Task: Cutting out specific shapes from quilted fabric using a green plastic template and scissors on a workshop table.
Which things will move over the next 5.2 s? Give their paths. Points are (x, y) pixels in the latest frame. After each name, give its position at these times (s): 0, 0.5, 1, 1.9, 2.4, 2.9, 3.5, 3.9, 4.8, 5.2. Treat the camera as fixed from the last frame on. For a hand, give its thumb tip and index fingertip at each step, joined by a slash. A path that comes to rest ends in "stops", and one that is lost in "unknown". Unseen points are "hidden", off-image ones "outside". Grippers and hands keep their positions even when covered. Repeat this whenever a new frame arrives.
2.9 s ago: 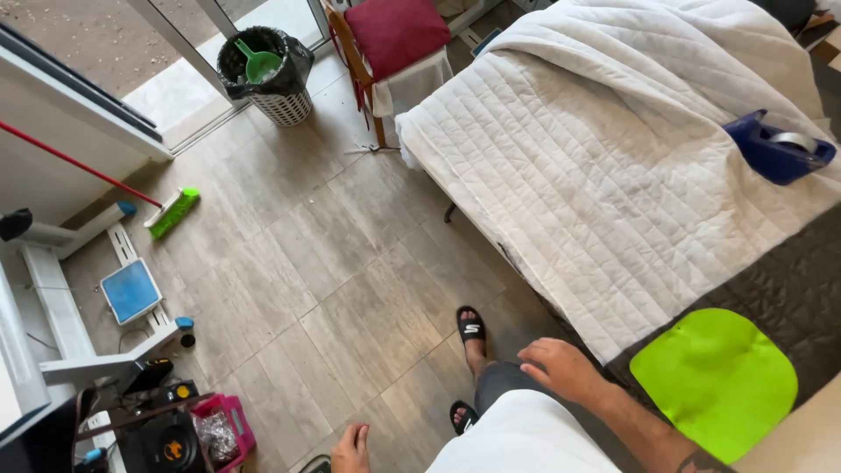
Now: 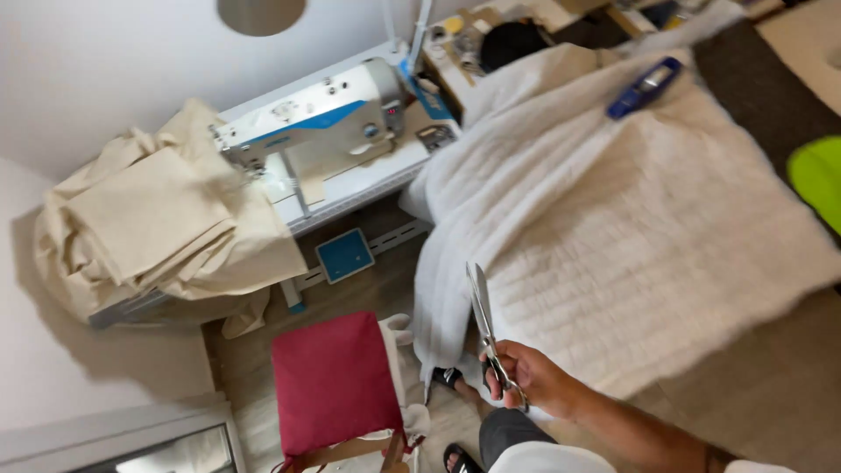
large metal scissors: (488, 339) outside outside outside outside outside outside outside outside outside
right hand: (500, 401)/(483, 361) outside outside outside outside outside outside outside outside outside

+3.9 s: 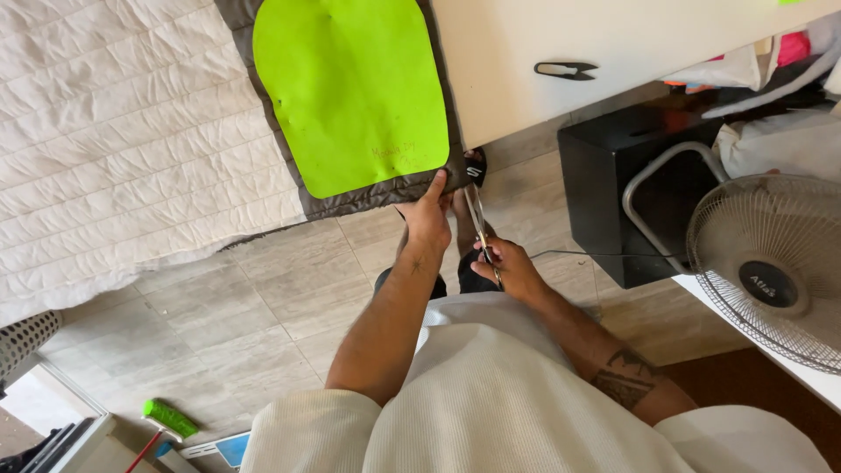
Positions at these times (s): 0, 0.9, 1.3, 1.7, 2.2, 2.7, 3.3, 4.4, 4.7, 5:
large metal scissors: (481, 234) (458, 203) (458, 206) (462, 201) (462, 192) (462, 196) (461, 185) (457, 172) (458, 171) (455, 153)
left hand: (446, 164)/(400, 176) (451, 170)/(435, 174) (440, 195)/(433, 214) (449, 147)/(446, 102) (449, 147)/(444, 100) (449, 148)/(440, 98) (448, 146)/(433, 96) stops
right hand: (474, 264)/(475, 248) (446, 227)/(451, 222) (448, 229)/(454, 230) (453, 224)/(454, 222) (452, 212)/(455, 208) (453, 221)/(454, 216) (451, 206)/(453, 203) (450, 197)/(452, 196) (448, 196)/(450, 193) (448, 181)/(451, 179)

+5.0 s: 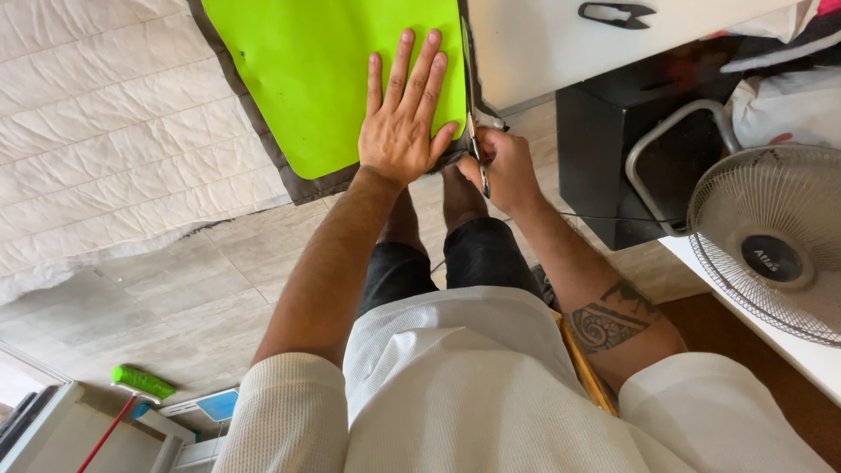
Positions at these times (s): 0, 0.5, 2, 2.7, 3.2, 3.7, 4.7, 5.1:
large metal scissors: (473, 129) (471, 132) (473, 102) (469, 87) (469, 61) (464, 52) (461, 23) (463, 23)
right hand: (463, 163)/(467, 160) (465, 166)/(475, 166) (459, 135)/(464, 136) (458, 116)/(457, 114) (457, 100)/(466, 101) (449, 84)/(459, 89) (446, 56)/(457, 61) (445, 47)/(447, 47)

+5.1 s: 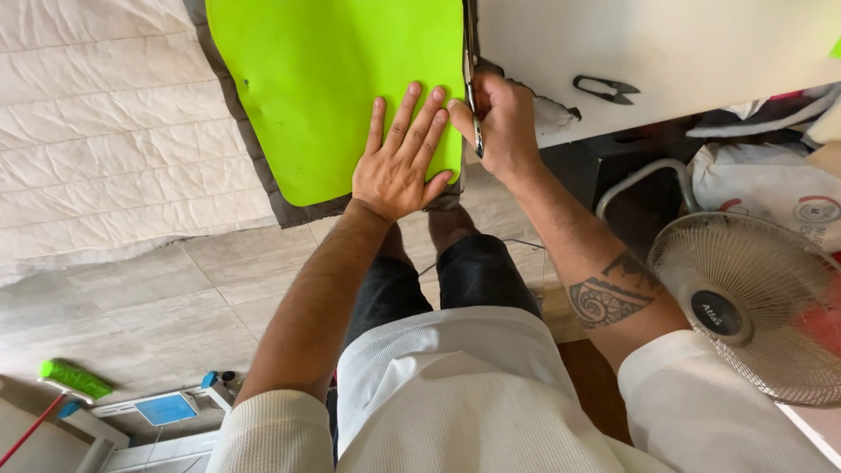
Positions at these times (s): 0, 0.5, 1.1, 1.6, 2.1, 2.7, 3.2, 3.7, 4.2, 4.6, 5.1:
large metal scissors: (470, 84) (473, 73) (470, 65) (476, 57) (490, 42) (483, 20) (491, 11) outside outside outside outside
left hand: (457, 177)/(447, 109) (462, 169)/(452, 99) (450, 50)/outside (445, 51)/outside (445, 53)/outside (445, 53)/outside (446, 54)/outside (445, 54)/outside (444, 54)/outside (440, 50)/outside (438, 46)/outside
right hand: (450, 103)/(452, 102) (449, 104)/(465, 113) (451, 105)/(472, 111) (461, 94)/(479, 99) (483, 91)/(497, 85) (477, 66)/(493, 63) (486, 61)/(502, 51) (485, 44)/(504, 36) (498, 32)/(518, 19) (473, 9)/outside outside

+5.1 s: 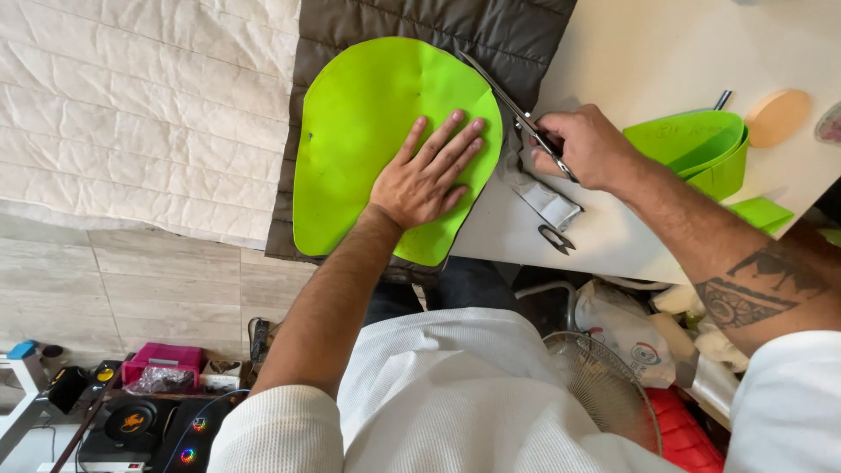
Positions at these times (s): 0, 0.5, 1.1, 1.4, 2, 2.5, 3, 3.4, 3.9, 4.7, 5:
large metal scissors: (523, 121) (520, 103) (530, 128) (545, 141) (511, 103) (520, 97) (524, 97) (507, 84) (507, 78) (497, 53) (462, 41)
right hand: (526, 157)/(554, 152) (536, 143)/(550, 130) (545, 171)/(550, 158) (558, 184)/(563, 174) (520, 140)/(537, 128) (532, 132)/(556, 117) (549, 133)/(560, 118) (532, 112)/(539, 98) (535, 105)/(536, 87) (529, 75)/(518, 58) (500, 64)/(505, 42)

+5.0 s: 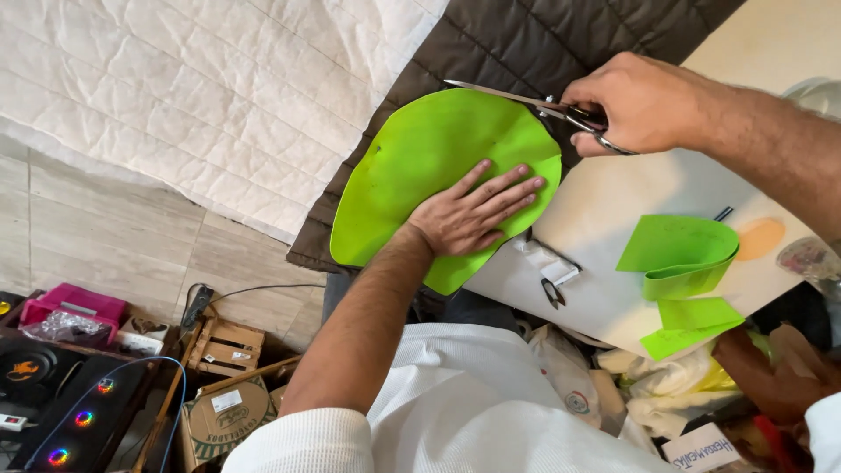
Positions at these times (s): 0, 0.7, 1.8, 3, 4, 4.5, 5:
large metal scissors: (552, 108) (561, 89) (507, 46) (432, 60) (404, 81) (388, 99) (389, 101)
left hand: (507, 234)/(539, 194) (502, 235)/(534, 191) (494, 226)/(524, 182) (483, 217)/(515, 178) (485, 221)/(514, 176) stops
right hand: (581, 141)/(590, 122) (604, 109)/(603, 93) (564, 41)/(561, 28) (473, 45)/(466, 21) (449, 65)/(430, 36) (433, 87)/(416, 60) (432, 82)/(416, 61)

